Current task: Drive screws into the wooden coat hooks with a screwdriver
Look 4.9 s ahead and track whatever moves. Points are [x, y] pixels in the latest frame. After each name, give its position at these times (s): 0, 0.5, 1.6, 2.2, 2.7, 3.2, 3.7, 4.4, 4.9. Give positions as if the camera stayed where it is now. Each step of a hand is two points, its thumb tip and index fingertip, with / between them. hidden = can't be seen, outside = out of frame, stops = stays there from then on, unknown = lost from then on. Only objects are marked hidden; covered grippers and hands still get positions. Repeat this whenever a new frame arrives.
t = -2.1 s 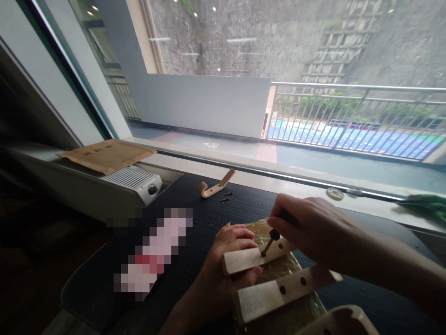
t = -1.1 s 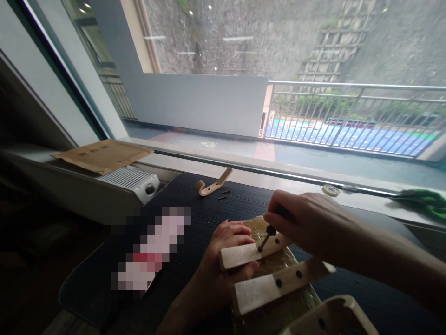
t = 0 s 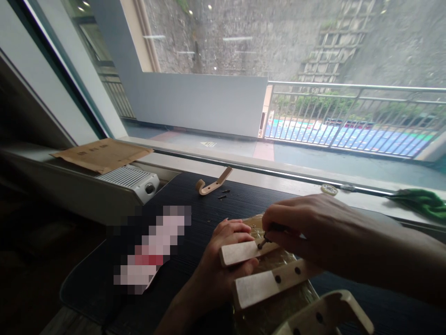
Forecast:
black-handled screwdriver: [271, 232] [270, 226] [271, 229] [275, 227] [273, 223] [320, 264] [366, 320] outside outside
tape-wrapped block with three wooden coat hooks: [275, 284] [275, 283] [274, 283] [276, 283] [276, 282] [289, 294] [304, 326] [321, 274] [350, 325]
left hand: [254, 261]/[256, 247] [255, 261]/[256, 248] [254, 261]/[257, 248] [254, 263]/[253, 248] [254, 260]/[252, 247] [216, 269]/[218, 249] [256, 299]/[244, 246] [300, 240]/[274, 203] outside/[295, 279]
right hand: [276, 234]/[289, 245] [268, 214]/[282, 223] [279, 233]/[289, 244] [280, 227]/[288, 234] [270, 213]/[285, 222] [340, 260]/[326, 261] outside/[360, 305] outside outside/[399, 320]

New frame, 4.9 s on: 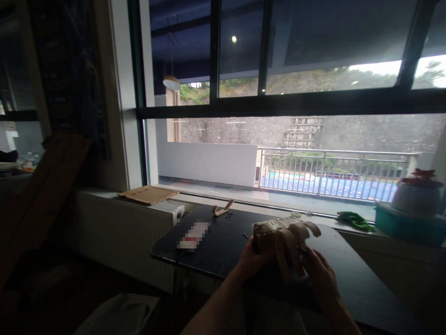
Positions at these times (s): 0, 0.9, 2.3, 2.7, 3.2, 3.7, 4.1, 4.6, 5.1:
black-handled screwdriver: [303, 251] [296, 245] [275, 252] [275, 253] [275, 262] [275, 250] [274, 251] [276, 254] [278, 257]
tape-wrapped block with three wooden coat hooks: [279, 242] [274, 235] [266, 238] [266, 237] [265, 236] [267, 237] [266, 237] [265, 237] [269, 240]
left hand: [273, 256]/[264, 239] [269, 245]/[257, 231] [255, 241]/[250, 233] [255, 241]/[249, 233] [256, 240]/[249, 233] [258, 242]/[250, 233] [258, 243]/[250, 232] [260, 244]/[252, 232] [262, 251]/[253, 234]
right hand: [307, 248]/[305, 247] [298, 245]/[295, 245] [278, 256]/[271, 248] [281, 258]/[275, 252] [279, 264]/[273, 262] [279, 253]/[272, 248] [278, 253]/[270, 247] [277, 256]/[272, 256] [280, 262]/[275, 258]

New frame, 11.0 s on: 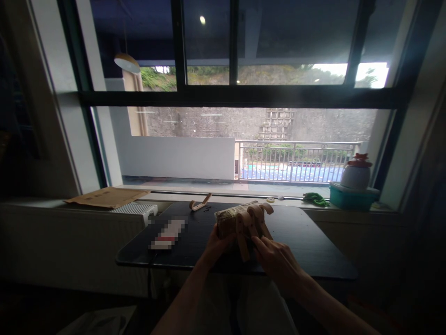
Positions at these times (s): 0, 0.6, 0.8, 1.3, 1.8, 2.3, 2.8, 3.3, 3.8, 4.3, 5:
right hand: [258, 248]/[252, 241] [259, 251]/[251, 242] [260, 256]/[249, 245] [257, 244]/[252, 237] [260, 249]/[249, 237] [258, 247]/[255, 242] [255, 249]/[254, 248] stops

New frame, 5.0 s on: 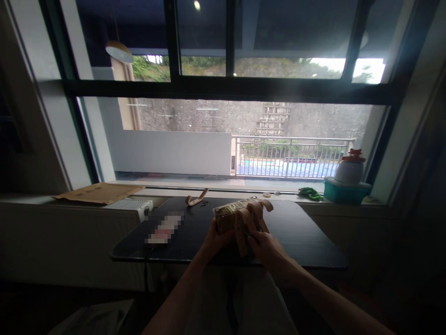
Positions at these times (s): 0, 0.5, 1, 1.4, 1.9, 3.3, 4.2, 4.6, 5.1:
right hand: [248, 242]/[251, 243] [254, 241]/[249, 241] [247, 239]/[249, 241] [246, 243]/[246, 240] [249, 236]/[247, 233] [253, 239]/[252, 241] [250, 240]/[252, 244] [255, 241]/[250, 236] [247, 238]/[250, 244]

